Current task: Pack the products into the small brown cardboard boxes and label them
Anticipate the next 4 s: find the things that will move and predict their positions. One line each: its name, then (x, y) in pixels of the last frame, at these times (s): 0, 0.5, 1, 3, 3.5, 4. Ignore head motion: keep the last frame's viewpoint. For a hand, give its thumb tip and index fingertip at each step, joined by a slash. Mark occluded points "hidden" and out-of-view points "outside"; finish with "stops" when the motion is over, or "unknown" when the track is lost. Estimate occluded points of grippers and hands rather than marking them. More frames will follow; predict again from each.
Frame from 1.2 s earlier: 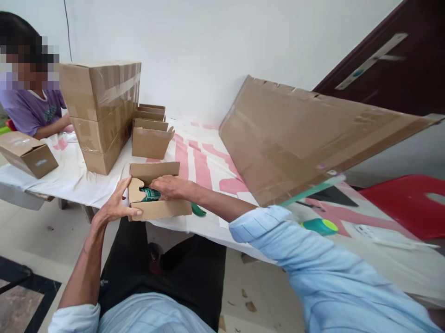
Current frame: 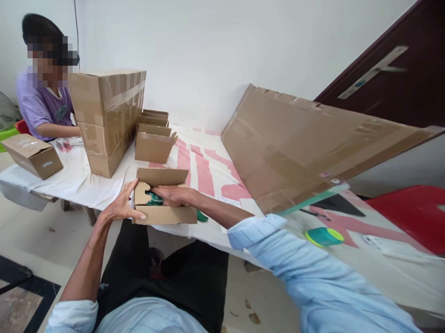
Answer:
green canister: (154, 198) (158, 188) (168, 169) (152, 147) (173, 107) (187, 99)
left hand: (145, 218)/(140, 178) (143, 212)/(135, 173) (146, 189)/(131, 151) (152, 144)/(150, 148) (155, 105)/(161, 93) (186, 124)/(175, 84)
right hand: (161, 207)/(149, 199) (165, 194)/(153, 181) (176, 171)/(166, 157) unknown

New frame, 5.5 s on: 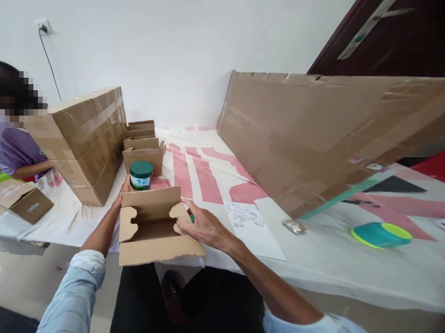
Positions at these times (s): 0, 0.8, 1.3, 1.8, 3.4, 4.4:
small brown cardboard box: (156, 228) (159, 235) (161, 222) (157, 223) (139, 176) hidden
green canister: hidden (147, 163) (158, 148) stops
right hand: (180, 222)/(177, 202) (179, 205)/(179, 209) (182, 201)/(191, 210) (173, 225)/(179, 198) (179, 198)/(178, 199) (204, 231)/(200, 223)

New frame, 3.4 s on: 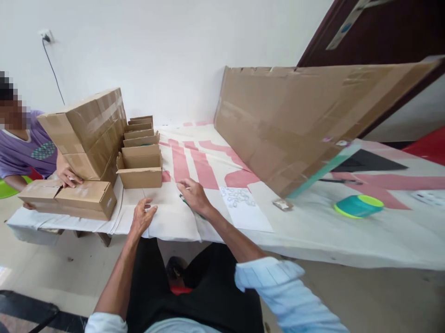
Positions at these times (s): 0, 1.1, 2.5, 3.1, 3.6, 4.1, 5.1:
green utility knife: (185, 200) (198, 205) (196, 208) (194, 203) (188, 182) (183, 165) (205, 215)
small brown cardboard box: (87, 199) (87, 199) (87, 199) (104, 199) (114, 198) (135, 201) (141, 220)
right hand: (177, 183)/(176, 185) (202, 214)/(199, 207) (202, 216)/(200, 210) (201, 209)/(197, 204) unknown

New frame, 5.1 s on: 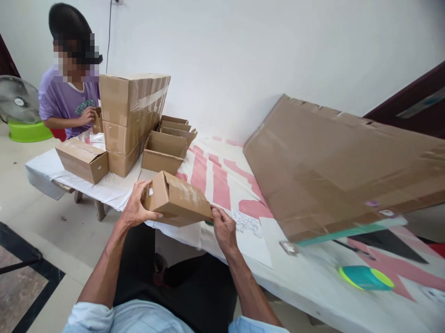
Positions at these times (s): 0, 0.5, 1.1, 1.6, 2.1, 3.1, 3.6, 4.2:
green utility knife: (209, 222) (207, 204) stops
small brown cardboard box: (178, 200) (181, 199) (173, 203) (185, 199) (163, 194) (158, 192) (159, 194) (165, 200)
small white sticker: (151, 191) (151, 191) (171, 187) (197, 182) (280, 220) (250, 224) (252, 224) hidden
left hand: (163, 217)/(154, 182) (174, 221)/(165, 187) (185, 220)/(174, 188) (180, 220)/(172, 188) (149, 204)/(139, 179) (150, 204)/(136, 177) (149, 201)/(135, 176) (147, 207)/(137, 181)
right hand: (212, 208)/(206, 206) (204, 192)/(199, 189) (174, 194)/(172, 196) (196, 180)/(195, 188) (277, 220)/(274, 227) (252, 225)/(246, 228) stops

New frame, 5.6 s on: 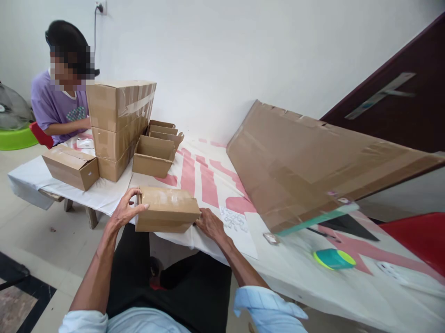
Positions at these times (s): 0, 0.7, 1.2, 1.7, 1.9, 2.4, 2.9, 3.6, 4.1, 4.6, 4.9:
green utility knife: hidden (217, 201) (170, 187) (168, 185) (168, 186) (166, 184) (211, 190) (207, 202) (213, 226) stops
small brown cardboard box: (167, 209) (168, 210) (168, 211) (167, 211) (167, 211) (169, 209) (172, 208) (173, 202) stops
left hand: (148, 207)/(143, 196) (148, 204)/(146, 194) (147, 205)/(147, 193) (148, 206)/(147, 194) (148, 206)/(146, 194) (148, 205)/(147, 192) (149, 202)/(149, 188) (150, 212)/(147, 175) (145, 209)/(148, 179) (152, 219)/(148, 178) (151, 218)/(147, 178)
right hand: (196, 216)/(197, 213) (216, 202)/(216, 204) (172, 189)/(169, 188) (172, 187)/(167, 186) (171, 187)/(167, 186) (171, 185)/(165, 185) (215, 187)/(214, 190) (202, 202)/(196, 196) (188, 230)/(184, 230) (186, 208)/(183, 207) (192, 207)/(193, 204)

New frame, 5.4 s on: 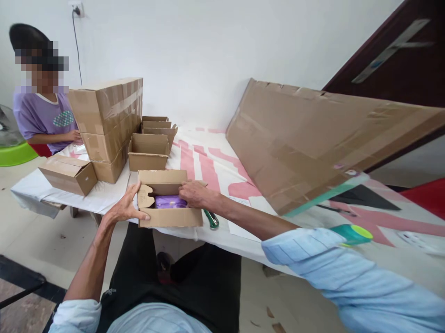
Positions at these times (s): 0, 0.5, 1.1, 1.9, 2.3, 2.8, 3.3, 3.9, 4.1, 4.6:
small brown cardboard box: (168, 199) (168, 199) (170, 201) (181, 202) stops
purple soft packet: (170, 202) (167, 201) (168, 202) (180, 173) (166, 149) (169, 150) (166, 153) (170, 154) (170, 157) (172, 152)
left hand: (150, 218)/(143, 179) (150, 218)/(144, 179) (149, 220)/(143, 177) (161, 195)/(153, 158) (155, 154)/(148, 143) (163, 157)/(160, 148) (162, 159)/(159, 155) (163, 159)/(162, 152) (163, 162)/(162, 156) (165, 156)/(162, 149)
right hand: (186, 201)/(184, 202) (183, 206)/(180, 208) (182, 204)/(182, 208) (185, 160)/(186, 161) (187, 138)/(173, 137) (177, 140)/(171, 145) (174, 143)/(167, 150) (179, 155)/(172, 154) (178, 158)/(171, 157) (180, 152)/(175, 150)

